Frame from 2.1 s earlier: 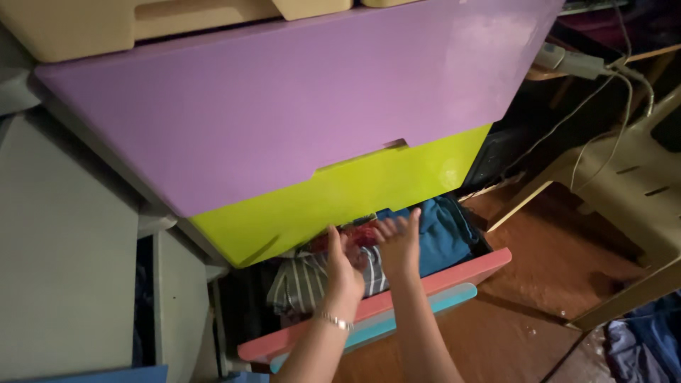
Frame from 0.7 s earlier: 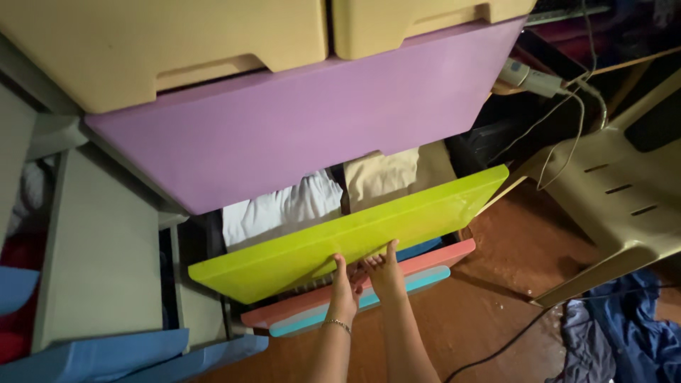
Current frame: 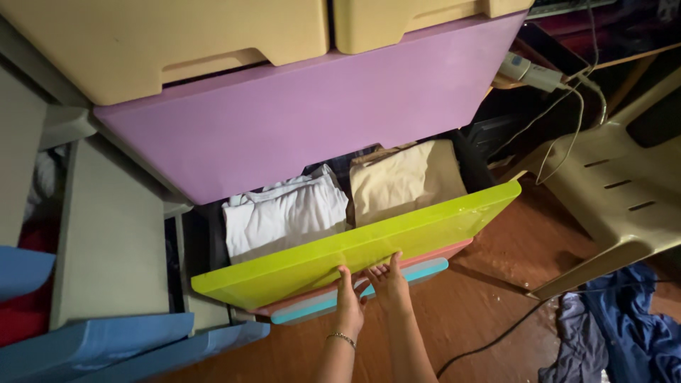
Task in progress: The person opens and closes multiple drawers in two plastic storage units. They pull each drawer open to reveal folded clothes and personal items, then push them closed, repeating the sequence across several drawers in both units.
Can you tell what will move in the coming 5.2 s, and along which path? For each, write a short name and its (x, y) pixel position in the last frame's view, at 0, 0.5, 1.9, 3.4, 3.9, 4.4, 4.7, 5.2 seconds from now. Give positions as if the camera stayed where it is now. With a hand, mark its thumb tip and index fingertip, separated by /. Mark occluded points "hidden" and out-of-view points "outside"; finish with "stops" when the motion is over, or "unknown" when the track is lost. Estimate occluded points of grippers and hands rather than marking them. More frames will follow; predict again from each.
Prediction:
wide lime-green drawer: (362, 249) (362, 257) (395, 272) stops
wide lilac drawer: (328, 112) (328, 112) (328, 112) (392, 171) (401, 190) (404, 232) (409, 234) (402, 241)
left hand: (338, 268)/(356, 266) (339, 276)/(351, 270) (327, 187)/(338, 197) (357, 220)/(367, 229) (363, 231)/(376, 244) (371, 263)/(377, 265) (373, 265)/(377, 265) (383, 271)/(387, 272)
right hand: (402, 257)/(381, 263) (403, 263)/(380, 269) (412, 183)/(391, 191) (433, 208)/(404, 222) (440, 220)/(413, 235) (445, 251)/(415, 259) (449, 252)/(418, 259) (464, 262)/(452, 267)

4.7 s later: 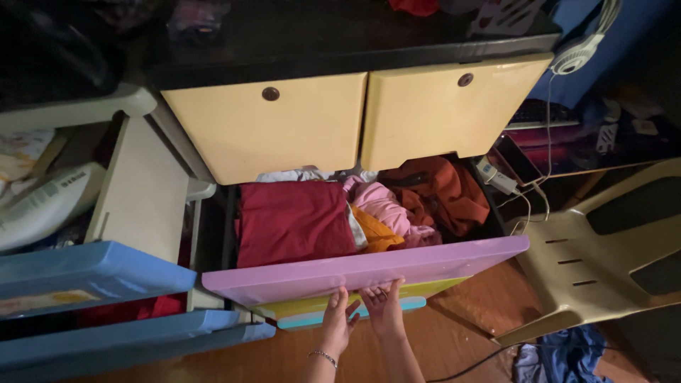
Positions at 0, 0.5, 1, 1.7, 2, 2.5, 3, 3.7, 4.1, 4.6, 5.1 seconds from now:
small cream drawer with lock: (451, 112) (451, 112) (451, 112) (455, 125) (450, 132) (458, 176) (473, 200) (477, 229) stops
small cream drawer with lock: (272, 128) (272, 128) (272, 128) (272, 128) (272, 128) (272, 128) (272, 128) (272, 128) (272, 128) (272, 128) (277, 147)
left hand: (341, 289)/(345, 288) (349, 294)/(353, 294) (428, 226)/(435, 233) (409, 147)/(430, 158) (404, 158)/(426, 169) (408, 200)/(431, 211) (417, 224)/(443, 236) (398, 264)/(404, 277) (273, 234)/(287, 236) (251, 173)/(276, 185) (247, 156)/(278, 161)
right hand: (403, 283)/(380, 285) (414, 292)/(406, 294) (482, 231)/(477, 227) (478, 141)/(448, 152) (472, 151)/(447, 168) (479, 193)/(448, 203) (491, 217)/(456, 223) (441, 264)/(432, 261) (331, 236)/(327, 229) (317, 166)/(303, 176) (322, 157)/(309, 158)

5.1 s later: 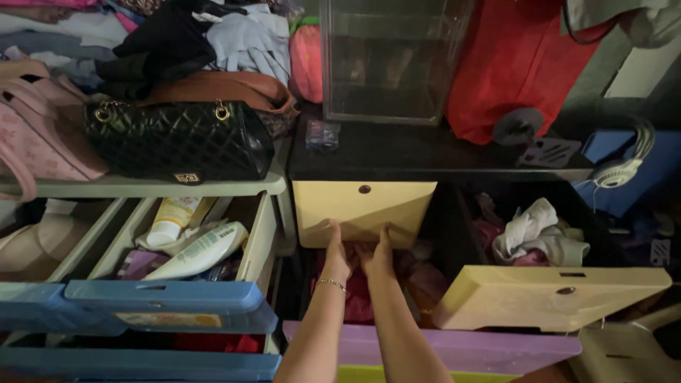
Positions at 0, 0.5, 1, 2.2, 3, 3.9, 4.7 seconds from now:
small cream drawer with lock: (363, 214) (363, 219) (369, 260) (377, 237) (360, 210) hidden hidden
left hand: (330, 222)/(350, 228) (324, 236)/(348, 247) (323, 276)/(354, 285) (351, 260)/(379, 273) (454, 347)/(434, 304) unknown
right hand: (389, 226)/(374, 227) (393, 239)/(373, 245) (403, 282)/(381, 291) (420, 258)/(404, 268) (502, 311)/(529, 320) unknown

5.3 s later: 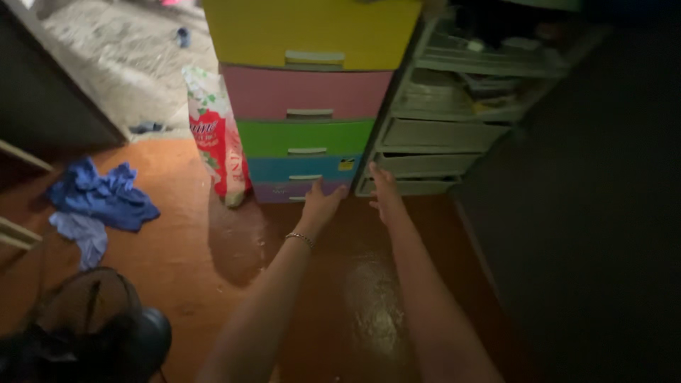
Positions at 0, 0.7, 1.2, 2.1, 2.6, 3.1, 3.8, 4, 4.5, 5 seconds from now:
purple drawer with white handle: (301, 191) (301, 191) (301, 191) (311, 200) (313, 217) (315, 227) (311, 231) stops
left hand: (343, 189)/(318, 177) (305, 187)/(293, 187) (309, 202)/(304, 206) (297, 198)/(305, 195) (300, 220)/(303, 222) (305, 232)/(305, 231) (321, 241)/(330, 247) (317, 226)/(325, 230) (295, 171)/(302, 176) (289, 167)/(300, 173)
right hand: (372, 166)/(377, 172) (343, 178)/(339, 184) (340, 193)/(325, 197) (336, 200)/(323, 202) (338, 221)/(325, 218) (339, 228)/(325, 225) (345, 232)/(349, 233) (345, 213)/(346, 211) (341, 169)/(321, 171) (340, 168)/(322, 171)

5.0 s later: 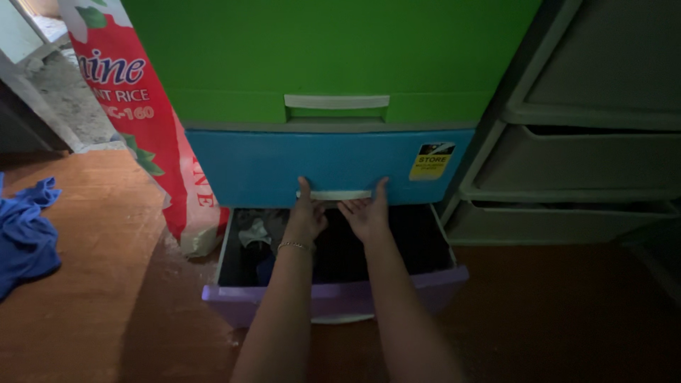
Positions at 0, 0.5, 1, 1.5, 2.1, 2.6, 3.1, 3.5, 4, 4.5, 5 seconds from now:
blue drawer with yellow sticker: (332, 168) (331, 191) (327, 217) (330, 237) stops
green drawer with white handle: (335, 62) (335, 62) (335, 62) (335, 62) (335, 62) (335, 62) (331, 65) (328, 65) (330, 83) (342, 100) (336, 77)
left hand: (299, 177)/(319, 192) (297, 200)/(323, 222) (293, 229)/(313, 239) (291, 248)/(304, 253) (296, 255)/(320, 263) (304, 140)/(317, 145) (283, 95)/(301, 111) (284, 88)/(310, 103) (294, 113)/(312, 133) (302, 164)/(301, 180) (294, 199)/(307, 214)
right hand: (391, 179)/(357, 189) (385, 199)/(348, 204) (387, 226)/(358, 223) (390, 247)/(364, 249) (387, 263)/(368, 262) (405, 133)/(370, 134) (395, 91)/(355, 109) (385, 98)/(355, 110) (386, 125)/(368, 124) (394, 155)/(376, 160) (390, 174)/(371, 177)

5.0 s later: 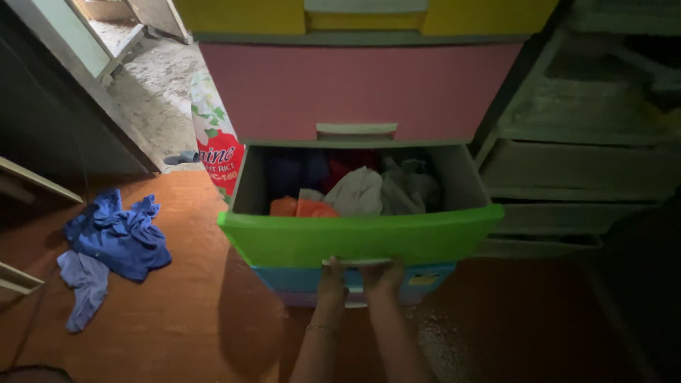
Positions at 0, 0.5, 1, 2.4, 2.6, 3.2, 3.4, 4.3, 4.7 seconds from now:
pink drawer with white handle: (359, 94) (359, 94) (359, 94) (356, 149) (356, 165) (354, 205) (354, 209) (342, 234) (342, 234)
left hand: (332, 256)/(340, 260) (354, 264)/(363, 270) (319, 158)/(324, 172) (324, 172)/(346, 179) (324, 188)/(340, 195) (317, 230)/(331, 235) (316, 232)/(328, 238) (355, 210)/(380, 248) (312, 66)/(325, 101)
right hand: (396, 245)/(383, 249) (397, 263)/(389, 261) (434, 165)/(389, 177) (416, 167)/(393, 173) (414, 185)/(389, 184) (420, 227)/(393, 220) (418, 232)/(392, 228) (464, 208)/(418, 209) (458, 54)/(404, 93)

